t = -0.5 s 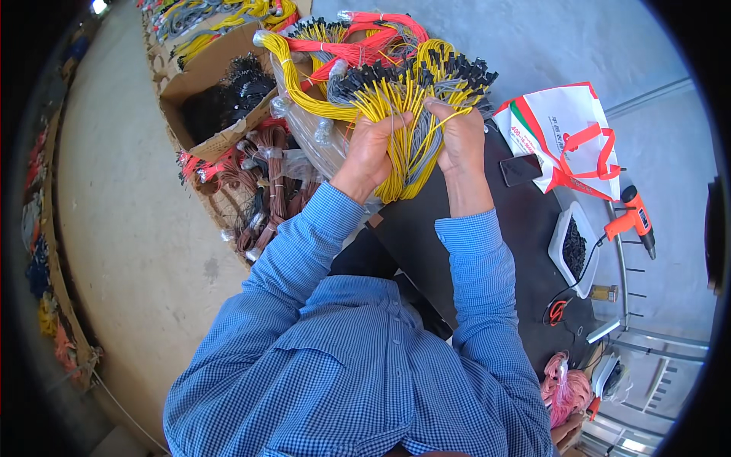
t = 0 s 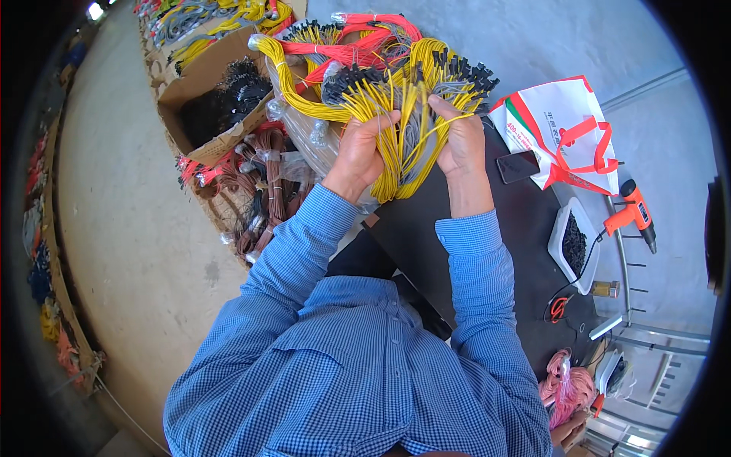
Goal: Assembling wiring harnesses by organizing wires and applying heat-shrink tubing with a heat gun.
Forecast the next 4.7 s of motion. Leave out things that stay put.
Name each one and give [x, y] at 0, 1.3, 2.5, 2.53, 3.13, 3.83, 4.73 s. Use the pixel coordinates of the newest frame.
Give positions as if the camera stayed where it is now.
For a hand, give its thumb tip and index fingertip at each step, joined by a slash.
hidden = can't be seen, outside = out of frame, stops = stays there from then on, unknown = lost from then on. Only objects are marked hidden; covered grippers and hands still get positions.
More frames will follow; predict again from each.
bundle of yellow and gray wires with black tips: [405, 135] [396, 132] [389, 95] [373, 97] [367, 134] [335, 133] [335, 130]
left hand: [397, 114]/[397, 96] [388, 119]/[387, 98] [351, 59]/[351, 48] [336, 68]/[341, 60] [333, 128]/[338, 122] [318, 135]/[304, 115] [285, 133]/[291, 125]
right hand: [432, 99]/[432, 87] [407, 101]/[409, 85] [409, 32]/[417, 28] [418, 30]/[430, 28] [350, 118]/[354, 114] [325, 111]/[314, 105] [310, 106]/[318, 98]

